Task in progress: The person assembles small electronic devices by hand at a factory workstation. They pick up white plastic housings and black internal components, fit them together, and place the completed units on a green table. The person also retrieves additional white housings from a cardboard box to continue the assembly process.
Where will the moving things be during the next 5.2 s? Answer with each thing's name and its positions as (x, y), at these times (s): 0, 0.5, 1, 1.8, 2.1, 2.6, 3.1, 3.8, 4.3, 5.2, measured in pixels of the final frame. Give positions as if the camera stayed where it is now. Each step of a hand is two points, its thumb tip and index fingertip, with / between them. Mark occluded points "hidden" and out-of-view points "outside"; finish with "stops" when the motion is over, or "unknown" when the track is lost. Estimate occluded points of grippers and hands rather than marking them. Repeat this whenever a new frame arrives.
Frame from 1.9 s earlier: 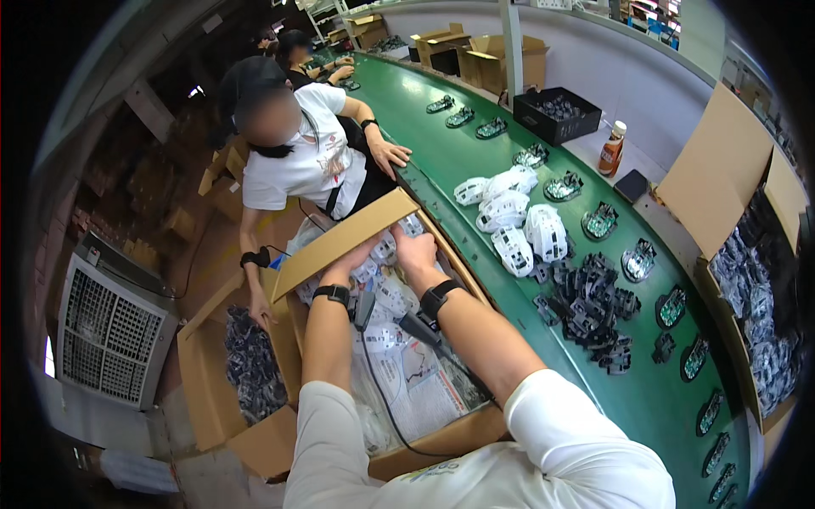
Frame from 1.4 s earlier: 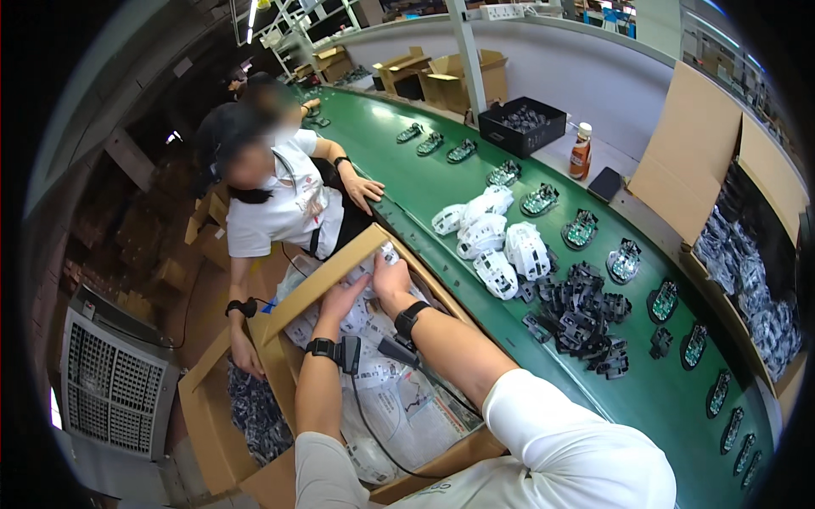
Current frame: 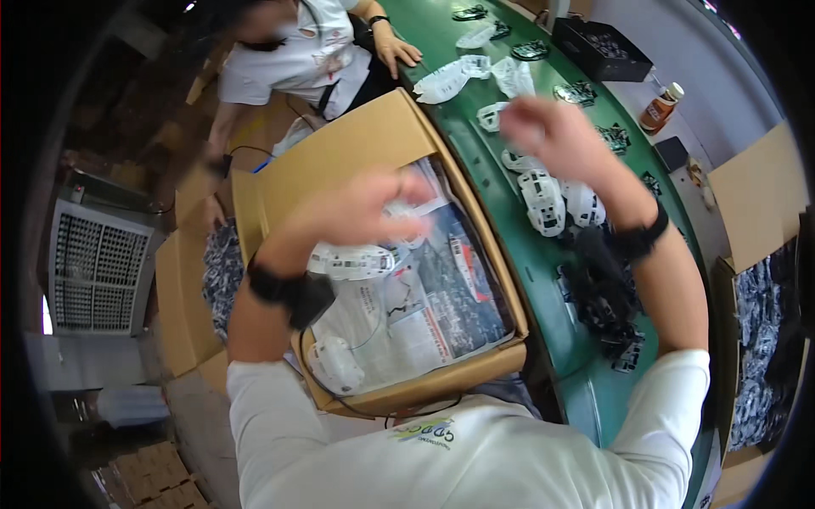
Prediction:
white mouse housing: hidden (372, 245) (395, 270) (680, 228) (664, 444) (665, 448) (650, 446) (681, 457) (675, 449) (682, 467)
black plastic insert: (674, 358) (674, 358) (674, 358) (666, 361) (658, 401) (636, 432) (644, 406) (677, 422) (660, 424) (656, 440)
white mouse housing: (407, 229) (400, 217) (547, 87) hidden hidden hidden hidden hidden hidden hidden
left hand: (422, 225)/(428, 187) (345, 259)/(370, 208) (360, 260)/(386, 232) (615, 178)/(652, 154) (643, 374)/(677, 385) (631, 410)/(660, 382) (619, 401)/(647, 372) (648, 426)/(677, 413) (643, 427)/(668, 416) (651, 435)/(667, 427)
right hand: (509, 133)/(508, 126) (403, 238)/(389, 206) (541, 107)/(549, 77) (650, 381)/(672, 369) (666, 402)/(670, 398) (625, 442)/(647, 425) (632, 412)/(654, 408) (674, 434)/(683, 423) (649, 431)/(672, 418) (647, 439)/(677, 431)

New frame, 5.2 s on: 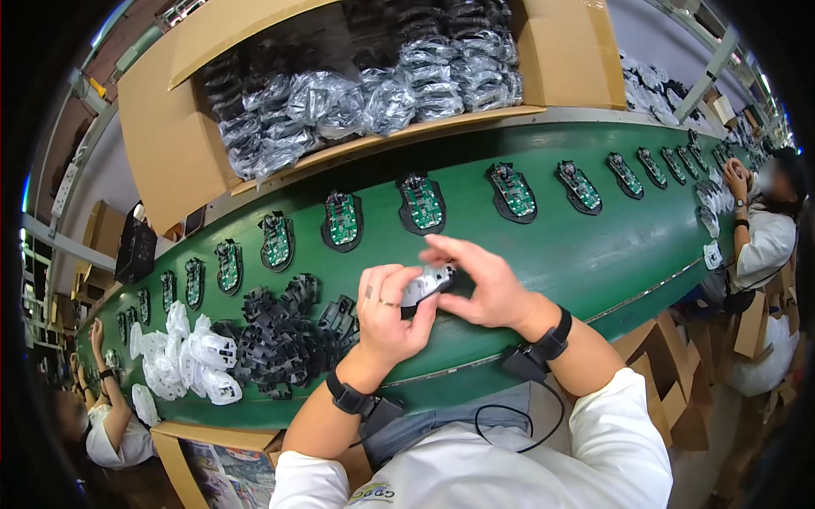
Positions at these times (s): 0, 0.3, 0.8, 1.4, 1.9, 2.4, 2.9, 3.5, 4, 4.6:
white mouse housing: (427, 284) (400, 320) (514, 288) (547, 282) stops
white mouse housing: hidden hidden hidden (210, 344) (394, 302) (372, 313) (372, 337) (488, 288) (515, 264) (515, 264)
white mouse housing: hidden hidden hidden hidden hidden hidden hidden hidden (186, 295) (385, 280)
black plastic insert: (439, 285) (430, 311) (482, 286) (540, 255) stops
black plastic insert: hidden hidden hidden (424, 313) (439, 271) (401, 298) (402, 325) (463, 278) (509, 240) (509, 240)
left hand: (430, 293)/(416, 272) (415, 305)/(402, 293) (251, 330)/(249, 302) (255, 338)/(214, 322) (412, 299)/(389, 270) (408, 308)/(379, 277) (393, 329)/(376, 309) (214, 284)/(202, 290) (221, 289)/(191, 280) (400, 300)/(358, 251)
right hand: (437, 297)/(431, 248) (437, 311)/(426, 293) (506, 226)/(501, 206) (422, 296)/(416, 285) (437, 283)/(437, 254) (415, 319)/(400, 264) (412, 327)/(396, 281) (472, 242)/(466, 218) (424, 274)/(432, 272) (421, 305)/(416, 246)

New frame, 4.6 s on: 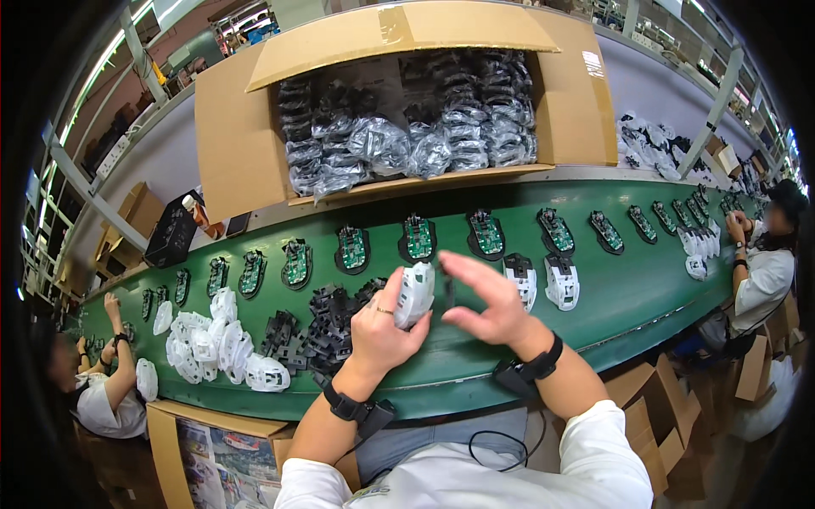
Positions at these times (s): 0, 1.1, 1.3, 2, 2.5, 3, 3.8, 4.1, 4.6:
white mouse housing: (414, 294) (420, 323) (416, 314) (415, 307) (560, 304) stops
white mouse housing: (266, 373) (266, 373) (266, 373) (266, 373) (285, 375) (330, 353) (377, 284) (374, 272) (372, 286)
black plastic insert: (450, 288) (436, 316) (435, 309) (425, 284) (547, 277) stops
black plastic insert: hidden hidden hidden hidden hidden hidden (489, 328) (497, 314) (516, 313)
left hand: (424, 313)/(397, 266) (421, 344)/(419, 294) (424, 338)/(421, 291) (410, 301)/(391, 286) (281, 393)/(277, 353) (331, 372)/(314, 323) (353, 260)/(361, 255) (368, 282)/(357, 250) (353, 284)/(354, 259)
right hand: (443, 314)/(445, 264) (425, 346)/(424, 299) (422, 336)/(427, 291) (456, 278)/(450, 277) (525, 264)/(524, 251) (462, 323)/(457, 306) (510, 343)/(483, 302) (503, 323)/(481, 290) (534, 336)/(513, 298)

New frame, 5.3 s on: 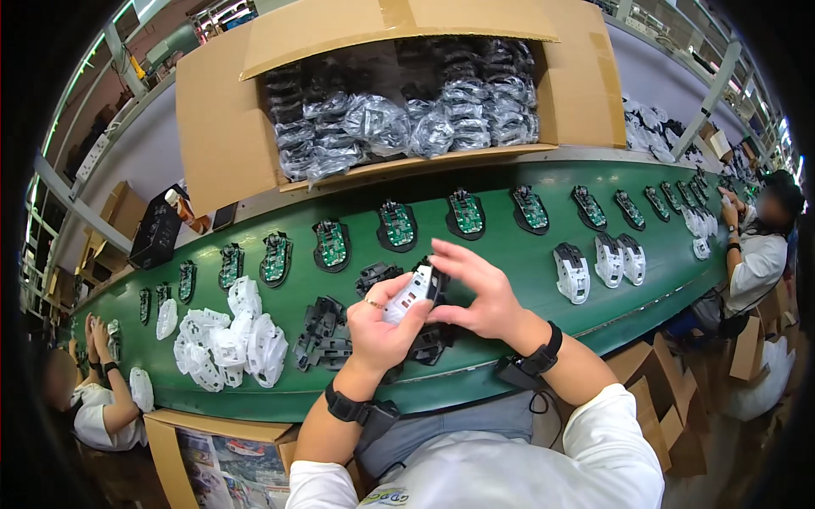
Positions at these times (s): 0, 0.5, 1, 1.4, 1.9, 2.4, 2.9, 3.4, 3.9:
white mouse housing: (409, 295) (423, 304) (531, 271) (556, 297) stops
white mouse housing: hidden hidden hidden hidden hidden (225, 277) (290, 270) (388, 301) (434, 286)
black plastic insert: (436, 280) (450, 303) (531, 246) (562, 272) stops
black plastic insert: hidden hidden hidden hidden (447, 278) (472, 263) (477, 287) (473, 275) (455, 273)
pile of white mouse housings: (229, 341) (229, 341) (229, 341) (218, 343) (194, 328) (202, 336) stops
pile of black plastic inserts: (350, 324) (350, 324) (350, 324) (400, 324) (309, 334) (314, 323) stops
left hand: (429, 303)/(407, 277) (430, 312)/(418, 286) (398, 280)/(379, 249) (270, 355)/(256, 320) (215, 321)/(193, 307) (228, 279)/(214, 264) (321, 286)/(274, 247) (389, 315)/(393, 288) (442, 290)/(435, 267)
right hand: (433, 310)/(436, 254) (439, 319)/(439, 280) (543, 227)/(541, 231) (452, 374)/(419, 317) (333, 362)/(302, 309) (474, 272)/(472, 261) (467, 304)/(465, 271) (467, 299)/(467, 265) (456, 301)/(456, 252)

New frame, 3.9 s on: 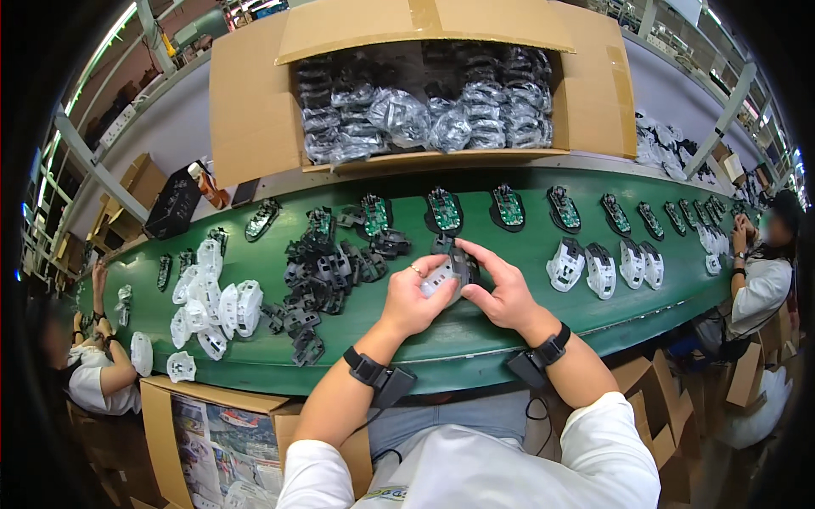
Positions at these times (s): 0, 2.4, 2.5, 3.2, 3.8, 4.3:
white mouse housing: (441, 279) (563, 256) stops
white mouse housing: hidden hidden hidden (373, 260) (472, 274) (482, 258)
black plastic insert: (462, 266) (563, 233) stops
black plastic insert: hidden (431, 289) (434, 288) (490, 285) (511, 245) (501, 252)
left hand: (448, 279)/(443, 257) (258, 263)/(239, 271) (255, 275)/(236, 285) (391, 269)/(359, 227) (466, 287)/(453, 267) (481, 281)/(466, 260)
right hand: (461, 289)/(464, 243) (448, 289)/(436, 257) (443, 301)/(429, 268) (494, 299)/(477, 261) (502, 276)/(497, 233) (489, 284)/(493, 240)

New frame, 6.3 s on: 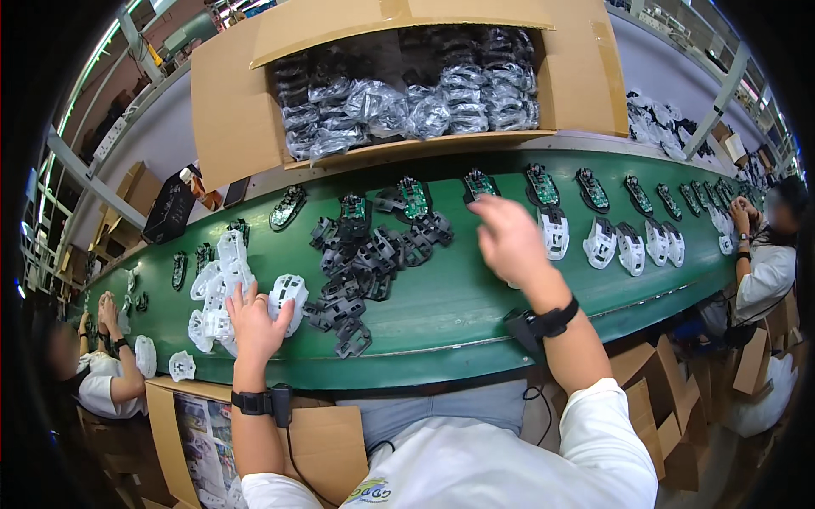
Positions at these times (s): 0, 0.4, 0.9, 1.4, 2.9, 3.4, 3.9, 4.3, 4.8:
white mouse housing: (516, 249) (565, 241) stops
white mouse housing: (288, 303) (323, 272) (416, 256) (414, 270) (529, 246) stops
white mouse housing: hidden hidden hidden hidden hidden (316, 234) (390, 264) (399, 260) (396, 278)
black plastic insert: (517, 225) (559, 221) stops
black plastic insert: hidden (454, 236) (464, 269) (429, 257) (519, 225) stops
black plastic insert: hidden hidden hidden hidden (452, 231) (477, 260) (430, 253) (428, 252) (417, 265)
left hand: (290, 303)/(266, 300) (335, 286)/(313, 251) (430, 265)/(412, 235) (434, 279)/(419, 250) (269, 271)/(239, 258) (328, 235)/(307, 220) (394, 267)/(377, 239) (401, 270)/(391, 245) (407, 281)/(400, 254)
right hand: (485, 228)/(477, 206) (456, 226)/(460, 243) (463, 291)/(455, 243) (432, 295)/(435, 239) (464, 239)/(460, 229) (486, 257)/(478, 227) (424, 279)/(434, 228) (416, 280)/(428, 234) (410, 304)/(410, 242)

